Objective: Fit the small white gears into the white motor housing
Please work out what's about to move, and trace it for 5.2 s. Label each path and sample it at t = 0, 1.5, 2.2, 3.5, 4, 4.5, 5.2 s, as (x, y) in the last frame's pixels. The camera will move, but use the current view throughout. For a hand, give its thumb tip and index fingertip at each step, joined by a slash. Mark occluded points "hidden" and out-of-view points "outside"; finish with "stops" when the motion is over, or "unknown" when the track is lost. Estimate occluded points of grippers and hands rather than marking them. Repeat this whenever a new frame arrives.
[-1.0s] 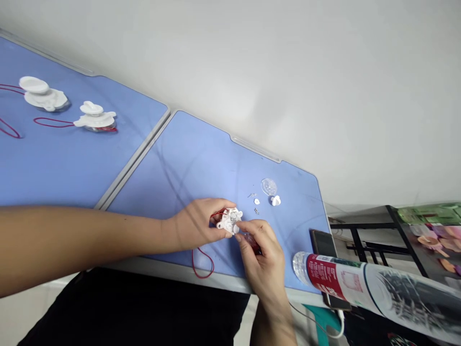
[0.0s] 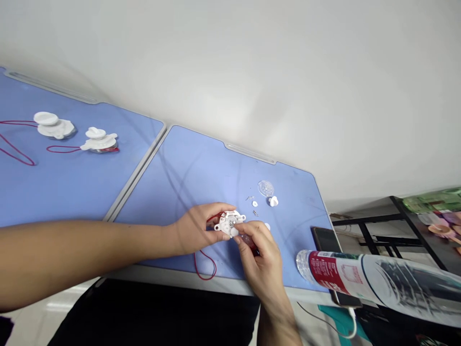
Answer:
small white gear: (233, 232) (241, 229) (241, 230) (257, 237) stops
small white gear: (267, 226) (267, 226) (267, 226) (267, 226) (266, 226) (248, 221) (238, 218)
right hand: (240, 236)/(232, 230) (245, 232)/(240, 228) (246, 234)/(240, 229) (260, 239)/(260, 237) (269, 230)/(265, 224) (252, 225)/(249, 220) (243, 221)/(239, 218)

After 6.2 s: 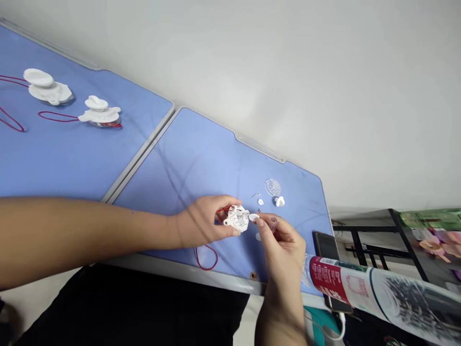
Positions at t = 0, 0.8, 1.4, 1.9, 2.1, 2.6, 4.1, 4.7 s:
small white gear: (254, 217) (248, 218) (248, 217) (248, 218) (248, 218) (248, 219) (244, 217) (244, 219)
right hand: (258, 219)/(254, 220) (253, 224)/(250, 223) (252, 225)/(250, 223) (251, 226)/(249, 222) (251, 225)/(249, 222) (251, 226)/(249, 222) (257, 230)/(248, 220) (267, 230)/(262, 221)

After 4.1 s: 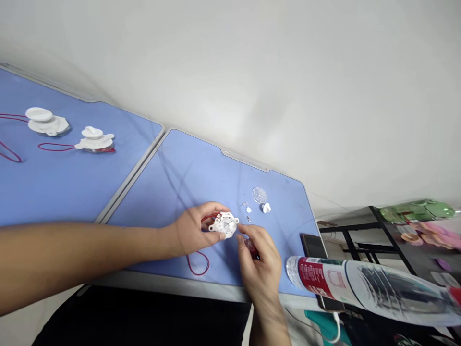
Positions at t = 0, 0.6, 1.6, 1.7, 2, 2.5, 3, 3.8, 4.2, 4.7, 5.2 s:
small white gear: hidden (249, 244) (252, 239) (252, 235) (246, 231) (237, 228) (237, 227) (234, 227) stops
right hand: (244, 237)/(235, 229) (253, 236)/(248, 228) (254, 242)/(251, 237) (254, 239)/(251, 233) (248, 234)/(244, 229) (241, 228)/(238, 230) (242, 226)/(237, 234) (241, 231)/(233, 230) (242, 231)/(235, 229) (242, 231)/(235, 228) (237, 237)/(231, 232)

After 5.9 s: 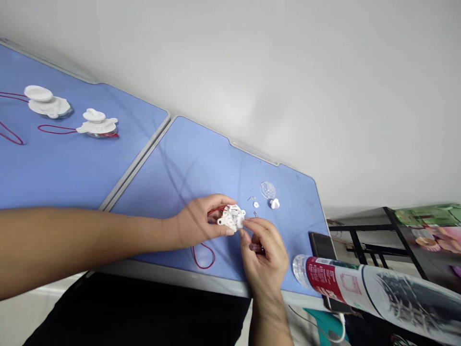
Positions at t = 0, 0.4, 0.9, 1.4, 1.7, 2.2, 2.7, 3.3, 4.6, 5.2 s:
left hand: (234, 233)/(235, 207) (234, 234)/(236, 207) (233, 234)/(237, 208) (233, 234)/(237, 208) (234, 233)/(237, 209) (233, 232)/(237, 209) (232, 233)/(237, 211) (230, 231)/(238, 210) (231, 226)/(238, 207) (231, 225)/(238, 207)
right hand: (244, 231)/(241, 225) (244, 230)/(241, 224) (244, 230)/(242, 225) (243, 231)/(243, 227) (242, 231)/(242, 227) (241, 230)/(244, 227) (243, 231)/(243, 226) (243, 232)/(244, 227) (252, 233)/(248, 229) (260, 233)/(256, 233)

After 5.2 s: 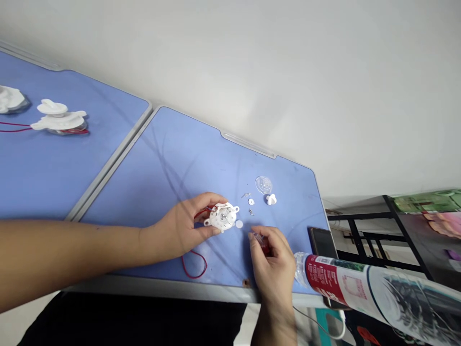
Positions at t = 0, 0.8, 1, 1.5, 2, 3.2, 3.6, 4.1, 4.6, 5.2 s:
white motor housing with red cord: (222, 216) (221, 214) (218, 203) (218, 204) (219, 206) (220, 208) stops
small white gear: hidden hidden (230, 215) (228, 220) (227, 225) (226, 231) (225, 231) (226, 233) (230, 234) (231, 234)
left hand: (221, 228)/(229, 207) (221, 226)/(227, 204) (222, 214)/(219, 192) (223, 216)/(222, 194) (224, 218)/(223, 195) (223, 221)/(225, 199) (222, 221)/(225, 199) (223, 222)/(225, 199) stops
right hand: (255, 234)/(250, 234) (240, 245)/(229, 232) (242, 241)/(231, 234) (233, 218)/(226, 213) (236, 233)/(228, 227) (233, 239)/(225, 230) (235, 238)/(226, 230) (232, 238)/(222, 232) (239, 241)/(230, 234) (254, 235)/(247, 229)

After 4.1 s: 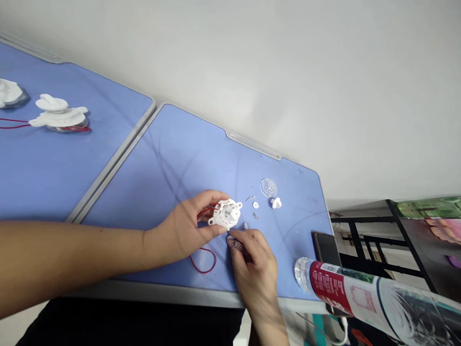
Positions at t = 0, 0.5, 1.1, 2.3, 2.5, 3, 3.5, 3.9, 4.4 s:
small white gear: (246, 226) (246, 226) (246, 226) (241, 228) (241, 229) (239, 229) (240, 242) (240, 243) (239, 245)
right hand: (236, 242)/(226, 236) (243, 246)/(234, 238) (259, 240)/(251, 233) (250, 229)/(243, 231) (250, 229)/(244, 233) (246, 228)/(246, 233) (248, 242)/(248, 250) stops

